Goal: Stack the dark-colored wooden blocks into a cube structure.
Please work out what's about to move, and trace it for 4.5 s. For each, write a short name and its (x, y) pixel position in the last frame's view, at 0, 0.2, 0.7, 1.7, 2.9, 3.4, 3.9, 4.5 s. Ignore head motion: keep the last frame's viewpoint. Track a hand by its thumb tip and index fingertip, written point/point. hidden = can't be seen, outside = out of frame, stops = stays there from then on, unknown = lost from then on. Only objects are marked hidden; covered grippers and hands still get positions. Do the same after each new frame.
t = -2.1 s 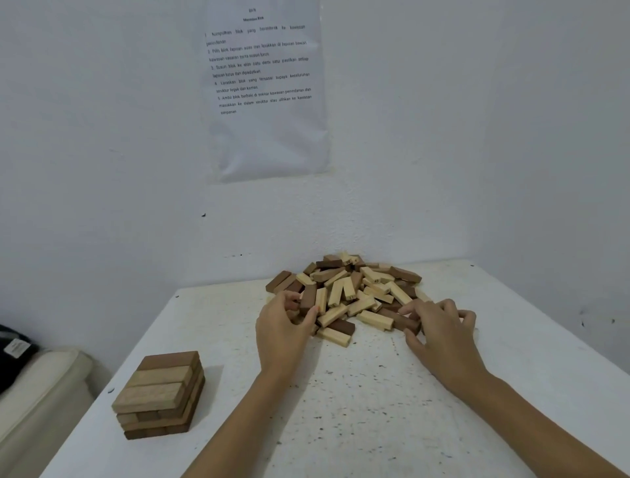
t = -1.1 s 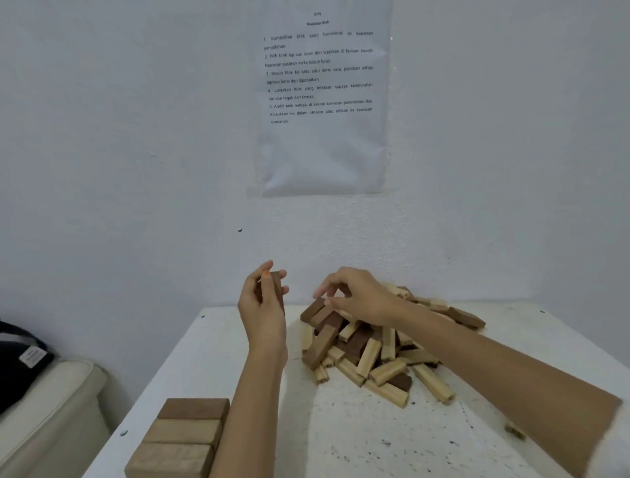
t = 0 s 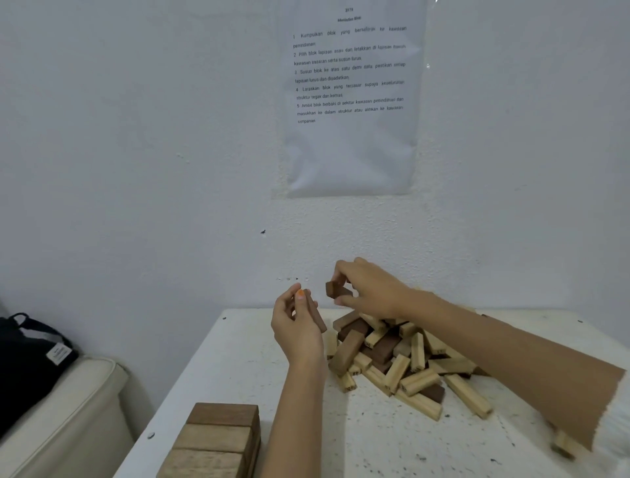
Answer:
dark brown wooden block: (315, 311) (331, 297) (401, 371) outside outside outside stops
dark brown wooden block: (338, 291) (353, 289) (432, 361) outside outside outside outside outside
left hand: (297, 295)/(299, 282) (313, 274)/(315, 264) (388, 326)/(393, 318) (414, 466)/(411, 447) outside/(432, 461) outside/(425, 461) outside/(423, 461) outside/(424, 463)
right hand: (332, 298)/(332, 284) (344, 297)/(343, 275) (406, 328)/(407, 312) (438, 468)/(440, 473) outside/(448, 463) outside/(430, 473) outside/(424, 469) outside/(423, 472)

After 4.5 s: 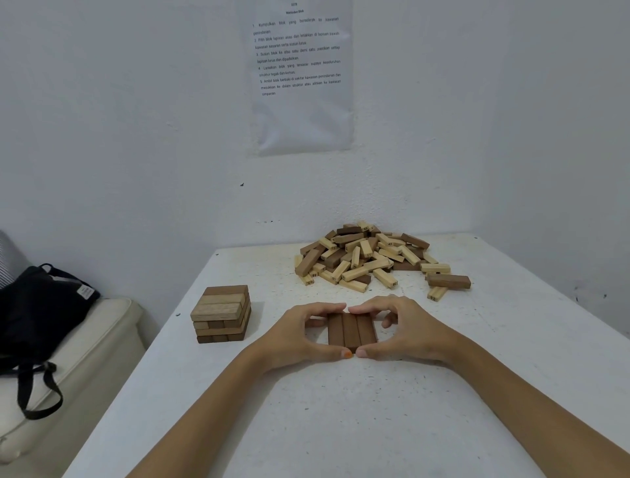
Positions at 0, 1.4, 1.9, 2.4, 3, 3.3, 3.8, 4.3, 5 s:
dark brown wooden block: (336, 330) (215, 284) (201, 293) stops
dark brown wooden block: (350, 331) (230, 283) (216, 292) stops
dark brown wooden block: (366, 330) (246, 283) (232, 291) stops
left hand: (348, 353)/(347, 303) (224, 307)/(231, 254) (206, 313)/(217, 265) (209, 313)/(220, 268) (209, 316)/(221, 270) (210, 317)/(221, 269) (213, 317)/(221, 267) (210, 249)/(219, 231) (337, 251)/(343, 245)
right hand: (356, 351)/(346, 307) (229, 303)/(233, 268) (212, 311)/(221, 270) (213, 313)/(222, 273) (215, 319)/(225, 271) (215, 315)/(225, 270) (214, 315)/(227, 263) (244, 247)/(246, 223) (394, 253)/(388, 250)

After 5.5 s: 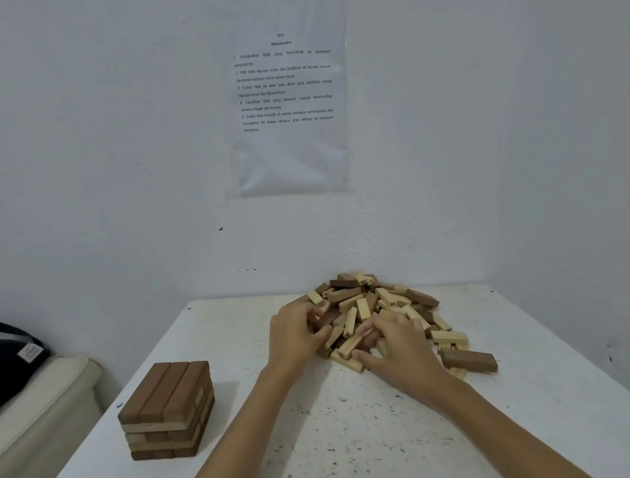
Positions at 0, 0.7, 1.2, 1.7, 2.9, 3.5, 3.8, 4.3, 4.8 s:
dark brown wooden block: (327, 317) (324, 313) (341, 276) (342, 277) (380, 373) (343, 442) (342, 448) stops
medium brown wooden block: hidden hidden (420, 296) (411, 296) (416, 359) (372, 434) (366, 446) stops
very dark brown wooden block: (367, 343) (377, 330) (439, 287) (406, 275) (450, 358) (410, 433) (399, 421) (413, 447) (402, 439)
left hand: (333, 325)/(323, 315) (322, 286)/(310, 268) (338, 255)/(346, 247) (343, 259)/(347, 247) (392, 339)/(400, 334) (344, 404)/(355, 401) (344, 415)/(348, 410) (334, 407)/(336, 402) (334, 430)/(331, 412)
right hand: (348, 346)/(353, 328) (378, 306)/(388, 290) (416, 264)/(410, 255) (385, 287)/(386, 279) (416, 335)/(413, 321) (368, 403)/(365, 391) (361, 416)/(361, 399) (386, 398)/(378, 375) (398, 407)/(395, 392)

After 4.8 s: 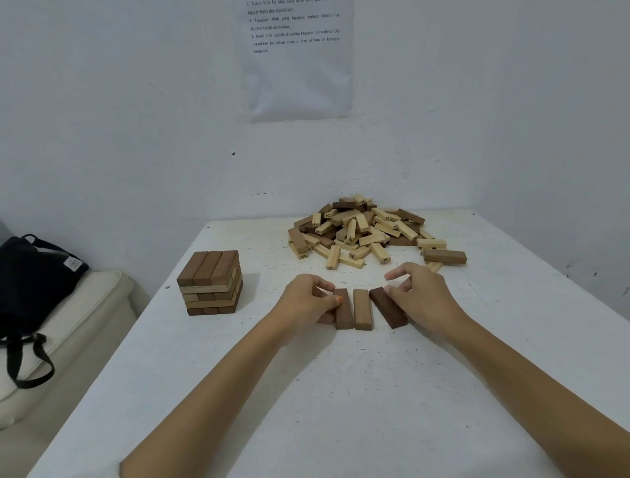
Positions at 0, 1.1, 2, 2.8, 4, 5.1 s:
dark brown wooden block: (344, 309) (365, 315) (365, 309) (364, 309) (364, 310) (212, 259)
medium brown wooden block: (362, 309) (361, 302) (362, 296) (361, 297) (362, 297) (214, 247)
very dark brown wooden block: (388, 306) (362, 290) (359, 286) (359, 286) (359, 285) (214, 236)
left hand: (338, 296)/(335, 288) (354, 325)/(338, 293) (353, 311)/(343, 281) (348, 315)/(342, 282) (352, 321)/(348, 295) (194, 270)/(199, 248)
right hand: (386, 282)/(385, 275) (373, 323)/(362, 263) (371, 313)/(366, 265) (369, 315)/(365, 270) (379, 319)/(367, 294) (225, 267)/(221, 245)

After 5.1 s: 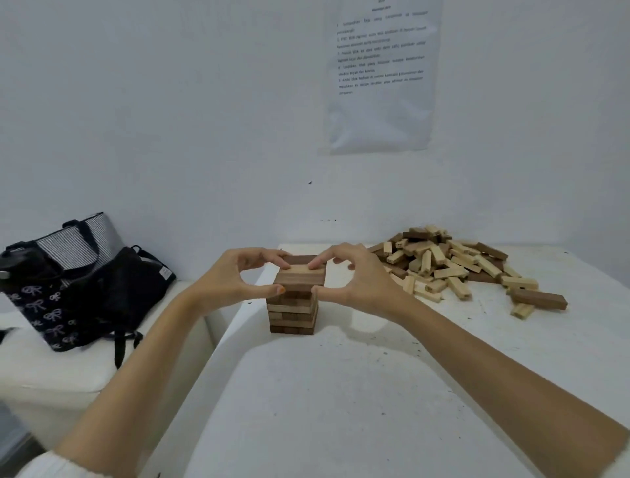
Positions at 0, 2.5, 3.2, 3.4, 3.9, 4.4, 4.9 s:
dark brown wooden block: (299, 281) (286, 289) stops
medium brown wooden block: (301, 270) (291, 278) stops
medium brown wooden block: (482, 278) (482, 278) (482, 278) (482, 278) (485, 277) (488, 275) (495, 280)
dark brown wooden block: (538, 299) (538, 299) (538, 299) (538, 299) (539, 298) (539, 296) (547, 281)
left hand: (283, 290)/(288, 270) (276, 275)/(300, 274) (254, 257)/(263, 238) (304, 246)/(311, 224) (463, 285)/(469, 267) (483, 280)/(494, 273) (501, 280)/(504, 269)
right hand: (312, 290)/(309, 269) (299, 253)/(314, 254) (324, 262)/(337, 247) (355, 260)/(357, 236) (500, 281)/(480, 278) (549, 308)/(541, 288) (561, 280)/(555, 265)

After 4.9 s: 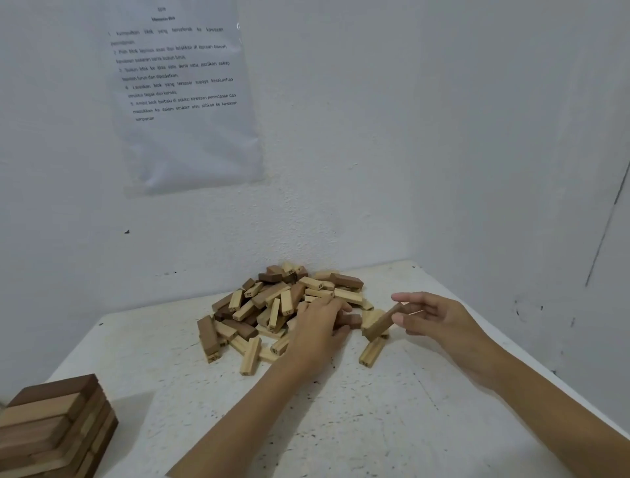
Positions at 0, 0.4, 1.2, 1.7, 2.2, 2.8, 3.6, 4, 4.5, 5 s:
medium brown wooden block: (348, 319) (338, 311) (240, 275) (238, 277) (242, 276) (261, 301) (244, 446) (238, 450) (228, 461) (232, 464)
very dark brown wooden block: (271, 278) (271, 278) (271, 278) (268, 277) (263, 270) (282, 302) (269, 444) (266, 453) (263, 459) (263, 459)
dark brown wooden block: (383, 321) (376, 321) (290, 265) (287, 262) (283, 258) (306, 273) (282, 389) (273, 406) (301, 441) (291, 448)
left hand: (351, 319)/(354, 305) (343, 313)/(341, 290) (230, 264)/(232, 252) (230, 269)/(230, 257) (233, 267)/(231, 251) (257, 272)/(258, 264) (239, 415)/(242, 406) (233, 419)/(234, 413) (242, 475)/(253, 405) outside/(252, 411)
right hand: (394, 318)/(389, 300) (380, 303)/(367, 296) (282, 282)/(271, 272) (263, 289)/(262, 271) (268, 260)/(266, 261) (283, 264)/(279, 267) (253, 386)/(251, 388) (245, 402)/(244, 402) (271, 388)/(257, 399) outside/(281, 408)

